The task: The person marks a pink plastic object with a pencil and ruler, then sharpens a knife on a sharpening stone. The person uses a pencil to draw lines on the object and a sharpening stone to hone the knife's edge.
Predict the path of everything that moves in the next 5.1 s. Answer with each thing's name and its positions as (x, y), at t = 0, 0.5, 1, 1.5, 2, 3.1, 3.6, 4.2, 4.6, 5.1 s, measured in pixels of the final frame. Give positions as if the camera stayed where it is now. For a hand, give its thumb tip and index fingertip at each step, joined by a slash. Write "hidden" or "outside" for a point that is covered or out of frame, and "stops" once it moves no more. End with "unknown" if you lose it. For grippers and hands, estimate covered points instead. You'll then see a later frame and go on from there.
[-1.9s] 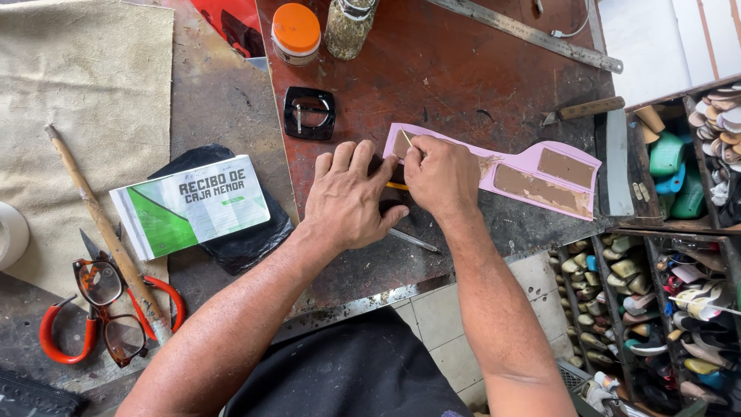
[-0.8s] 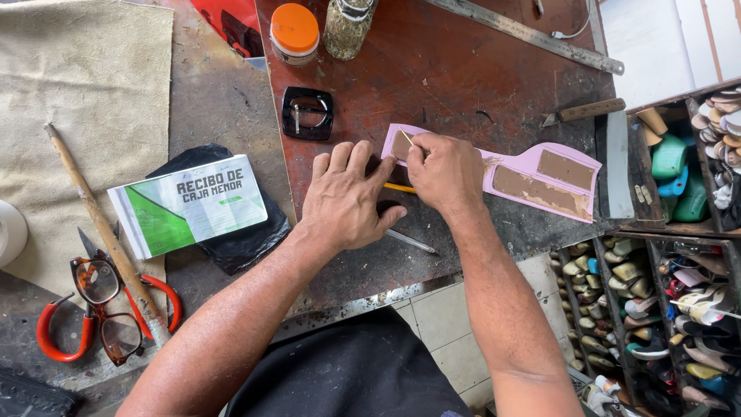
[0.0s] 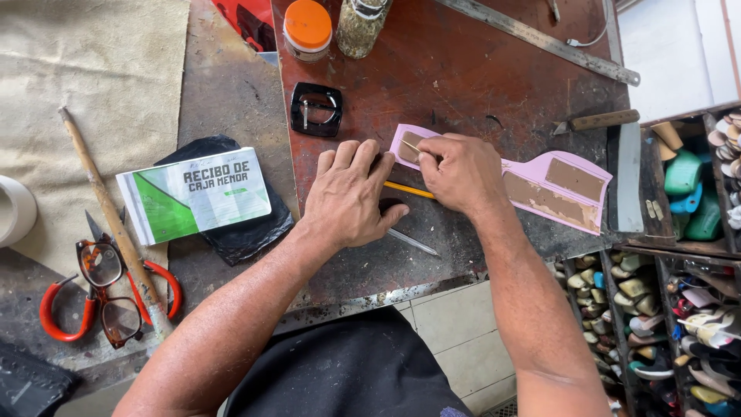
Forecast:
right hand: (422, 154)/(415, 149) (425, 152)/(416, 151) (425, 151)/(417, 152) (424, 150)/(416, 154) (424, 150)/(417, 150) (423, 140)/(423, 143) (422, 145)/(421, 149) (422, 143)/(420, 145) (422, 138)/(419, 142) (427, 131)/(429, 134)

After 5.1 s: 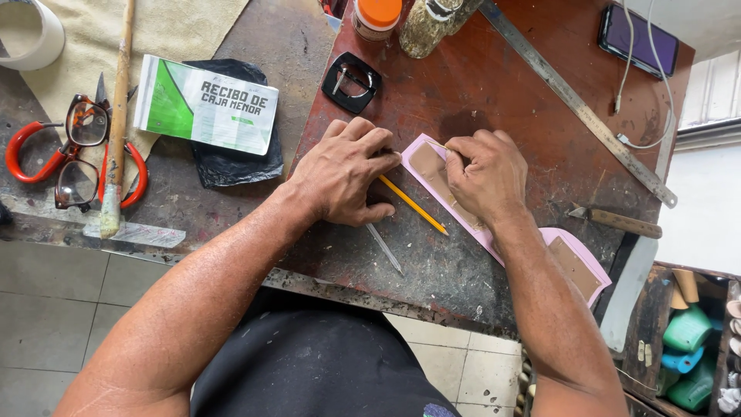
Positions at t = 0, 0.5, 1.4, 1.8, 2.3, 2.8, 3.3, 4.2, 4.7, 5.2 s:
thin wooden stick: (426, 157) (427, 161) (138, 158) (306, 275) (538, 387) (566, 328) hidden hidden hidden hidden
wooden-handled knife: (616, 221) (616, 221) (616, 221) (616, 221) (616, 221) (616, 221) (616, 221) (706, 222) (664, 275) (683, 263)
left hand: (389, 213)/(389, 167) (385, 186)/(387, 137) (108, 271)/(100, 257) (162, 284)/(157, 279) (331, 367)/(333, 358) outside/(416, 408) (444, 357)/(446, 350) (513, 294)/(521, 266) (631, 356)/(625, 327) (635, 361)/(625, 329)
right hand: (447, 153)/(448, 157) (415, 206)/(417, 157) (151, 194)/(143, 189) (283, 325)/(285, 298) (525, 400)/(529, 392) (569, 354)/(575, 365) (589, 345)/(599, 346) (696, 241)/(716, 220) (679, 284)/(658, 280) (680, 282)/(655, 278)

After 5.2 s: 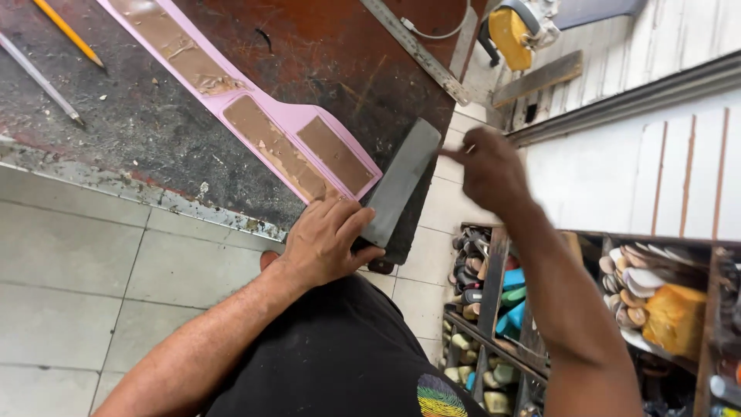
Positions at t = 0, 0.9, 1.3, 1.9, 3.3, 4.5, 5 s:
wooden-handled knife: (461, 153) (436, 181) (438, 171) (460, 137) (467, 154) (463, 144) (450, 160)
left hand: (386, 249)/(374, 211) (409, 251)/(385, 216) stops
right hand: (456, 172)/(430, 168) (466, 158)/(451, 152) (444, 179)/(451, 175) (470, 183)/(460, 162) (459, 184)/(455, 181) (473, 174)/(458, 159) (462, 168)/(450, 159)

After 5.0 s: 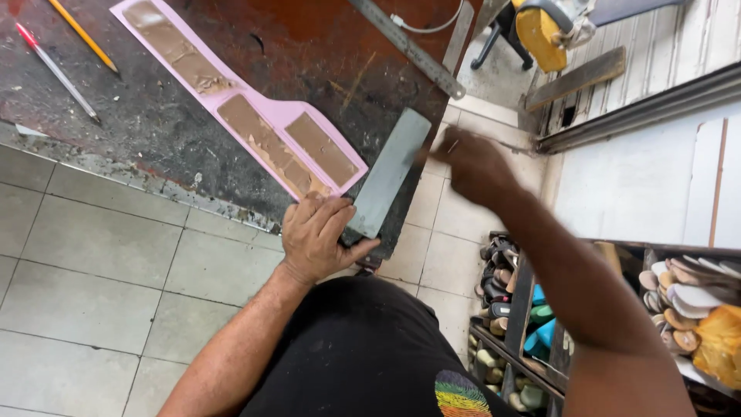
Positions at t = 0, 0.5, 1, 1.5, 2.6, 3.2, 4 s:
wooden-handled knife: (438, 153) (436, 154) (466, 169) (447, 175) (443, 155) (433, 162) hidden
grey sharpening stone: (389, 173) (391, 172) (395, 176) (380, 197) (381, 197) (390, 203) outside
left hand: (377, 237)/(355, 210) (378, 237)/(355, 209) (392, 238)/(368, 195) (348, 227)/(363, 200) (349, 226)/(360, 199) (362, 227)/(367, 200) outside
right hand: (446, 160)/(433, 151) (435, 164)/(425, 149) (467, 182)/(468, 152) (437, 190)/(430, 169) (439, 177)/(429, 158) (439, 184)/(421, 161) unknown

